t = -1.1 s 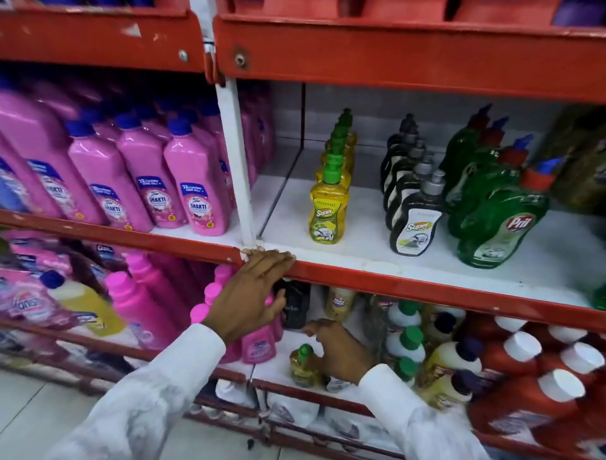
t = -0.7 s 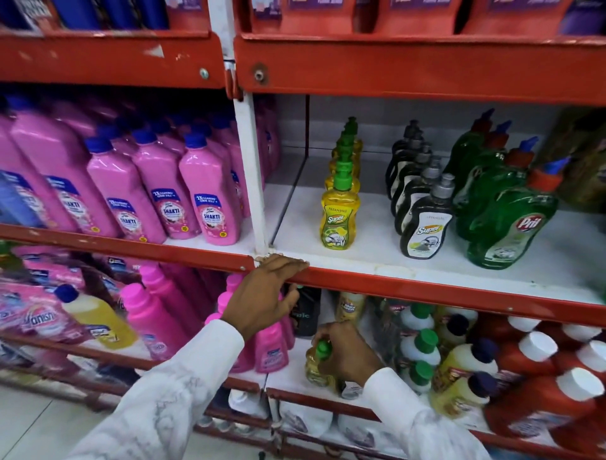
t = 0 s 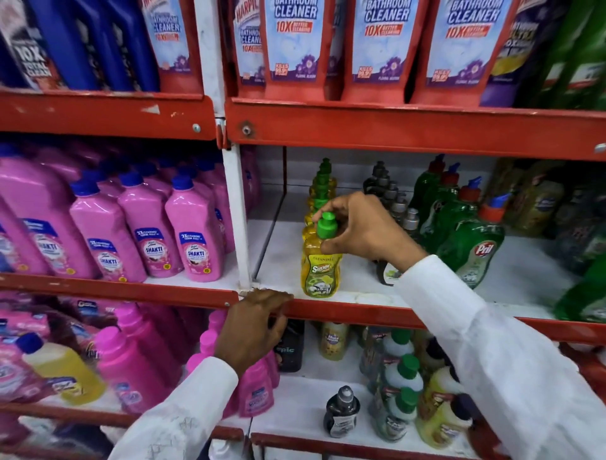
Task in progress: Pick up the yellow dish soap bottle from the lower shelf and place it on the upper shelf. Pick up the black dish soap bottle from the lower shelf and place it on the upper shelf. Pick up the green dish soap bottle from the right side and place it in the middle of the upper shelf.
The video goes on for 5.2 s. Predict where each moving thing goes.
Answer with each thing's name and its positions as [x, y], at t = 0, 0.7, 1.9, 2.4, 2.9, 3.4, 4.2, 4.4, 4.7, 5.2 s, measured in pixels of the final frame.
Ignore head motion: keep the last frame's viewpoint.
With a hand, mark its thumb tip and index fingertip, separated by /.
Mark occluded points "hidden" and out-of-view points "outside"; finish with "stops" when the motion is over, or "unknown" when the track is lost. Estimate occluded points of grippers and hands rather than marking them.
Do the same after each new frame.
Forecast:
black dish soap bottle with grey cap: [342, 413] [342, 413] [444, 278] [402, 272] [397, 270] stops
green Pril dish soap bottle: [587, 292] [587, 292] [587, 292] [587, 292] [587, 292] [596, 266] [485, 270] [475, 269] stops
left hand: [281, 318]/[291, 299] [302, 333]/[304, 298] [369, 337]/[366, 304] [381, 344]/[378, 298] [446, 354]/[444, 311] [455, 354]/[445, 313] [465, 331]/[455, 305] [474, 310]/[461, 282] [490, 304]/[461, 277] [478, 300]/[462, 277]
right hand: [320, 253]/[315, 225] [357, 312]/[353, 275] [438, 255]/[443, 222] [399, 254]/[403, 221] [530, 299]/[570, 278] [588, 279]/outside [489, 287]/[518, 265] [501, 306]/[504, 275] [498, 308]/[494, 283] [497, 311]/[503, 287]

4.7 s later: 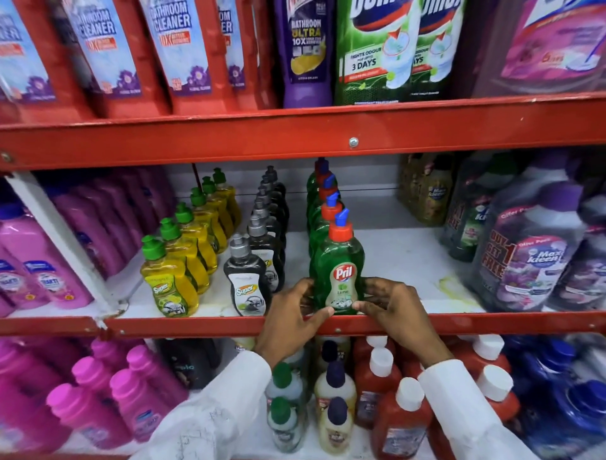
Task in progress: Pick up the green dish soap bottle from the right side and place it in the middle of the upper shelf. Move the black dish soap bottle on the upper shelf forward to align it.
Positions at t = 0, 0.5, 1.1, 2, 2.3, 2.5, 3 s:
black dish soap bottle with grey cap: [246, 281] [246, 281] [246, 281] [260, 278] [259, 278] [259, 279] [249, 280]
left hand: [335, 306]/[318, 280] [327, 304]/[319, 280] [247, 305]/[248, 297] [247, 299]/[245, 279] [245, 300]/[244, 279] [245, 302]/[242, 280] [141, 306]/[137, 283]
right hand: [353, 309]/[355, 283] [349, 313]/[353, 287] [296, 311]/[308, 293] [273, 303]/[273, 281] [271, 304]/[273, 283] [264, 305]/[276, 281] [189, 310]/[193, 284]

